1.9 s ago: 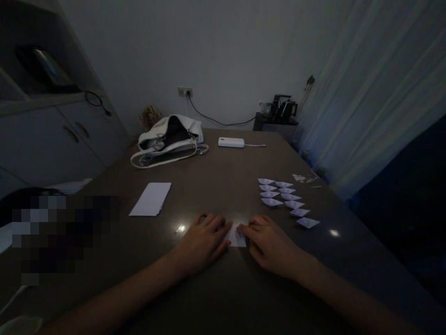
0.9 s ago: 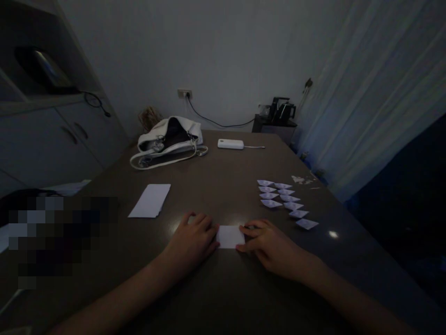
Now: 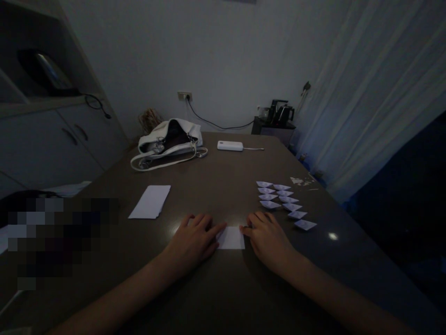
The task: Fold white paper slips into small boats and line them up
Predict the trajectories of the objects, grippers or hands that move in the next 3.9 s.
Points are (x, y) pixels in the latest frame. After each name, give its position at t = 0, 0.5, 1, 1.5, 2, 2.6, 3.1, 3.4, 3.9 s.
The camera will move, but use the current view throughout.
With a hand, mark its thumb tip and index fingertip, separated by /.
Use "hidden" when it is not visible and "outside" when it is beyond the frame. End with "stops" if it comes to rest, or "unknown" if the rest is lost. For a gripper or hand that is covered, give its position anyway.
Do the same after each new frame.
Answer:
white paper slip being folded: (231, 238) (230, 238) (231, 242) (230, 237) (231, 238) (229, 260) (229, 248) stops
left hand: (214, 241)/(224, 227) (217, 237)/(217, 230) (218, 241)/(224, 228) (222, 234)/(221, 234) (221, 231)/(222, 231) (234, 250)/(232, 255) (234, 246)/(229, 246) (229, 239)/(228, 242) (230, 239)/(228, 245)
right hand: (250, 232)/(240, 230) (248, 237)/(240, 233) (241, 236)/(236, 234) (238, 236)/(241, 238) (238, 232)/(238, 228) (238, 246)/(230, 247) (234, 239)/(233, 241) stops

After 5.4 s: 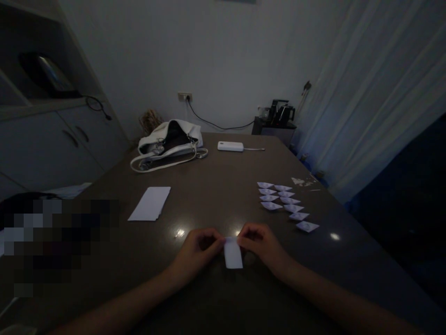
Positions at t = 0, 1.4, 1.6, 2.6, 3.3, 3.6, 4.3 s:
white paper slip being folded: (233, 253) (233, 240) (234, 238) (232, 239) (229, 260) (228, 254) (229, 253)
left hand: (229, 239)/(226, 250) (229, 245)/(227, 257) (229, 246)/(227, 258) (231, 245)/(225, 265) (230, 242)/(218, 267) (226, 235)/(217, 259) (236, 269)/(231, 259)
right hand: (234, 240)/(240, 242) (239, 230)/(243, 234) (240, 229)/(244, 232) (239, 230)/(242, 234) (232, 248)/(238, 249) (234, 244)/(230, 241) (230, 256)/(228, 246)

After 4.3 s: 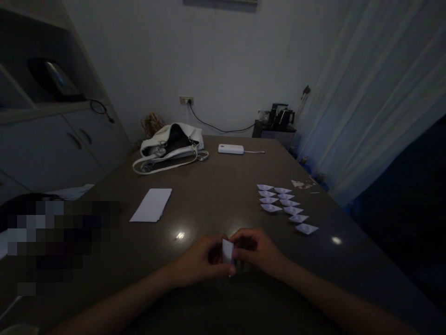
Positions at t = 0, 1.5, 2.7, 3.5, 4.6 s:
left hand: (236, 269)/(230, 260) (219, 239)/(214, 235) (218, 247)/(230, 250) (219, 249)/(229, 251) (219, 240)/(223, 240)
right hand: (229, 256)/(228, 247) (238, 245)/(231, 240) (236, 246)/(226, 238) stops

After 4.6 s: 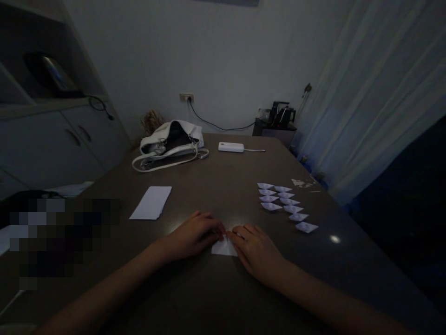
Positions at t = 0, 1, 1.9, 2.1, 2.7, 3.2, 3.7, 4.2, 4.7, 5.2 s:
white paper slip being folded: (225, 247) (225, 247) (227, 247) (231, 245) (238, 249) (239, 249) (239, 249) (240, 251) (235, 247) (234, 246)
left hand: (218, 237)/(223, 238) (218, 243)/(224, 238) (218, 244)/(226, 246) (216, 250)/(229, 249) (226, 265)/(238, 253) (227, 267)/(240, 252) (228, 264)/(241, 252) (230, 262)/(239, 252) (227, 256)/(235, 247) (223, 256)/(232, 251)
right hand: (237, 246)/(227, 237) (236, 245)/(226, 235) (237, 245)/(227, 236) (238, 239)/(239, 230) (240, 236)/(241, 237) (238, 236)/(240, 237) (234, 232)/(242, 236) (239, 238)/(238, 235) (240, 242)/(236, 244) (240, 246)/(235, 248)

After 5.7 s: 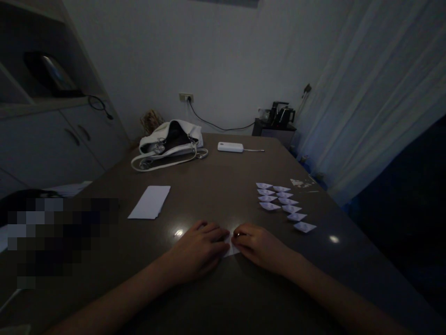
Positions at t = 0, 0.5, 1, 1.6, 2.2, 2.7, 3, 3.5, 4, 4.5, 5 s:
left hand: (220, 254)/(229, 251) (222, 255)/(226, 253) (225, 255)/(230, 252) (225, 256)/(229, 254) (226, 260)/(234, 239) (225, 255)/(227, 254) (225, 257)/(227, 254) (225, 252)/(222, 254) (225, 244)/(226, 248) (221, 244)/(227, 248) (213, 249)/(213, 254)
right hand: (238, 245)/(232, 248) (237, 244)/(234, 249) (244, 259)/(237, 252) (250, 257)/(238, 253) (240, 260)/(236, 250) (238, 256)/(237, 252) (238, 256)/(237, 253) (239, 252)/(240, 254) (236, 246)/(237, 247) (242, 242)/(231, 247) (252, 246)/(243, 254)

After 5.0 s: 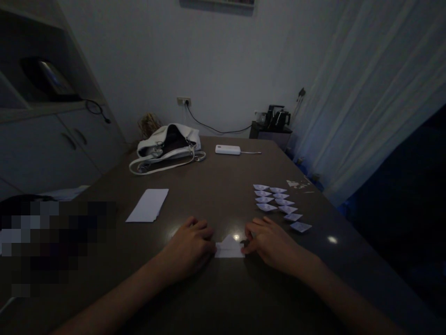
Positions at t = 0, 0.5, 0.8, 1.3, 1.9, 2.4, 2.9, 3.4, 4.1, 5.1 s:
white paper slip being folded: (229, 248) (230, 248) (230, 248) (230, 249) (227, 237) (225, 212) stops
left hand: (212, 250)/(212, 256) (208, 252)/(213, 257) (214, 254)/(213, 254) (219, 249)/(221, 244) (220, 238)/(224, 232) (218, 214)/(219, 215) (219, 212)/(217, 216) (222, 210)/(219, 213) (218, 212)/(224, 213) (217, 218)/(219, 220)
right hand: (250, 247)/(241, 254) (257, 247)/(245, 255) (257, 247)/(245, 253) (238, 255)/(237, 246) (233, 237)/(233, 236) (230, 215)/(229, 216) (229, 213)/(228, 212) (230, 211)/(229, 210) (233, 211)/(226, 213) (232, 216)/(230, 219)

